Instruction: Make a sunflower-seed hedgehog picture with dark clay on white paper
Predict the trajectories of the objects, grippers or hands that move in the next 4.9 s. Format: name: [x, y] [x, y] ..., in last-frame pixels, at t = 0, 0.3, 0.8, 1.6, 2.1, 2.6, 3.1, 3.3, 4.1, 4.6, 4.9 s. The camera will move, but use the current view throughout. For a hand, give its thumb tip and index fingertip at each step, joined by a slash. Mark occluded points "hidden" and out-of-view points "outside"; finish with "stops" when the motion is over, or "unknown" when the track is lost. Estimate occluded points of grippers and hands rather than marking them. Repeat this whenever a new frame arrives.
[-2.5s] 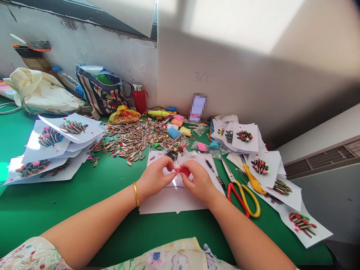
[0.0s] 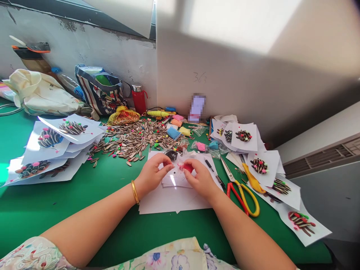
small plastic bag of red clay: [186, 167] [191, 163] [203, 156] [200, 158] stops
left hand: [173, 164]/[170, 167] [173, 165]/[176, 163] [172, 164]/[170, 167] [172, 165]/[174, 166] [172, 167]/[167, 172] [170, 169]/[168, 173] [170, 169]/[168, 173] [169, 169]/[170, 173] [169, 173]/[170, 176] [165, 172]/[168, 176] [164, 173]/[169, 177]
right hand: [186, 171]/[183, 166] [189, 166]/[187, 163] [201, 156]/[201, 153] [197, 158]/[196, 156] [197, 158]/[196, 156] [197, 158]/[196, 157] stops

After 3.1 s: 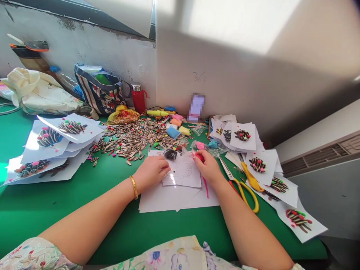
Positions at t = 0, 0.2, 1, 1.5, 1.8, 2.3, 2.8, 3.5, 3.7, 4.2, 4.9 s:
small plastic bag of red clay: [199, 157] [198, 157] [198, 157] [198, 158] [198, 158] [198, 158] [208, 157] [206, 157] [205, 156] [203, 158] [203, 159]
tiny ball of red clay: hidden hidden hidden hidden hidden hidden [163, 154] [163, 155] [166, 160] [174, 172] hidden
left hand: [169, 168]/[168, 172] [169, 168]/[169, 172] [168, 172]/[170, 175] [165, 171]/[168, 175] [164, 172]/[169, 176] [165, 172]/[170, 175] [162, 159]/[162, 153] [163, 156]/[161, 155] [163, 157]/[161, 154] [170, 172]/[175, 175] [172, 179]/[177, 169]
right hand: [195, 157]/[194, 156] [195, 157]/[195, 156] [194, 157]/[194, 157] [195, 158]/[193, 157] [195, 158]/[193, 157] [195, 158]/[193, 157] [209, 159]/[207, 157] [206, 158]/[204, 156] [205, 157]/[203, 154] [202, 160]/[200, 159] [203, 160]/[201, 155]

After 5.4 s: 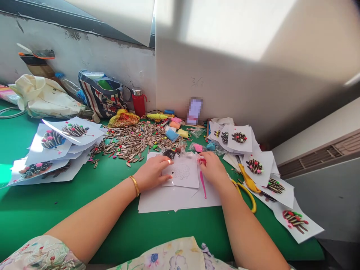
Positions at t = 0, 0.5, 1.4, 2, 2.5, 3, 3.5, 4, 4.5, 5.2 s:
small plastic bag of brown clay: [178, 150] [177, 150] [191, 166] [194, 168] [184, 166] [181, 172] [180, 168] [181, 173] [182, 166] [195, 154]
left hand: [171, 177]/[173, 165] [172, 176]/[173, 165] [179, 208]/[192, 195] unknown
right hand: [203, 161]/[199, 154] [180, 150]/[186, 147] [193, 158]/[196, 153] [194, 166]/[194, 159] [186, 164]/[184, 157] [184, 171]/[180, 162] [181, 175]/[178, 160] [180, 174]/[174, 163] [182, 173]/[179, 160] [198, 159]/[196, 149]

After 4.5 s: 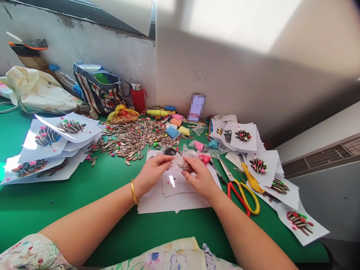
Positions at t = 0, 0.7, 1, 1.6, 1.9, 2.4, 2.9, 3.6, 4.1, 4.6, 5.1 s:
small plastic bag of black clay: [170, 151] [171, 153] [175, 154] [184, 166] [182, 166] [181, 166] [182, 165] [183, 169] stops
small plastic bag of brown clay: [183, 166] [197, 153] [193, 150] hidden hidden hidden [198, 150] stops
left hand: [172, 163]/[175, 159] [163, 154]/[162, 153] [166, 155]/[167, 155] [173, 169]/[176, 171] [174, 166]/[174, 168] [174, 165]/[172, 167] [173, 166]/[174, 167] [177, 172]/[176, 173] [177, 169]/[175, 168] [174, 170]/[178, 166] [176, 174]/[180, 168]
right hand: [183, 172]/[181, 159] [200, 158]/[198, 148] [188, 163]/[190, 147] [183, 171]/[179, 169] [188, 167]/[185, 161] [201, 159]/[194, 150] [185, 168]/[178, 162] [180, 174]/[180, 164] [182, 171]/[181, 171] [181, 175]/[180, 164] [183, 172]/[183, 171]

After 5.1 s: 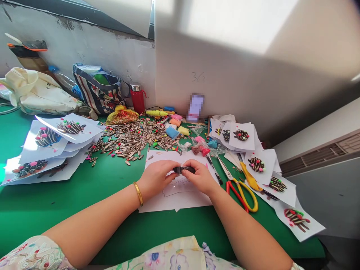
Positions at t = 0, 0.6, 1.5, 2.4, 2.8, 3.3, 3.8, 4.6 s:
left hand: [176, 173]/[180, 168] [175, 170]/[175, 170] [176, 167]/[176, 167] [177, 171]/[177, 169] [176, 174]/[177, 174] [174, 163]/[172, 161] [176, 169]/[175, 166] [175, 172]/[177, 169]
right hand: [182, 171]/[183, 170] [177, 178]/[177, 164] [179, 175]/[178, 166] [178, 175]/[178, 168] [178, 174]/[180, 176] [180, 171]/[183, 174] [175, 178]/[175, 169] [180, 173]/[182, 178]

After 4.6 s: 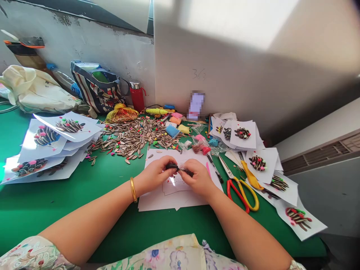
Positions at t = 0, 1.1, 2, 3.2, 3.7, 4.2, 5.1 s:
small plastic bag of black clay: [183, 170] [185, 167] [184, 169] [187, 165] [187, 157] [182, 155] [185, 150]
lump of black clay: [171, 166] [174, 172] [171, 168] [166, 158] [164, 150] [167, 156] [170, 157]
left hand: [175, 170]/[177, 168] [176, 174]/[184, 169] [176, 169]/[179, 168] [174, 162]/[168, 158] [167, 154]/[165, 150] [170, 157]/[168, 156] [176, 160]/[170, 160]
right hand: [180, 171]/[182, 177] [181, 168]/[178, 166] [176, 172]/[176, 168] [181, 168]/[181, 162] [188, 158]/[185, 153] [184, 159]/[183, 149] [193, 163]/[190, 161]

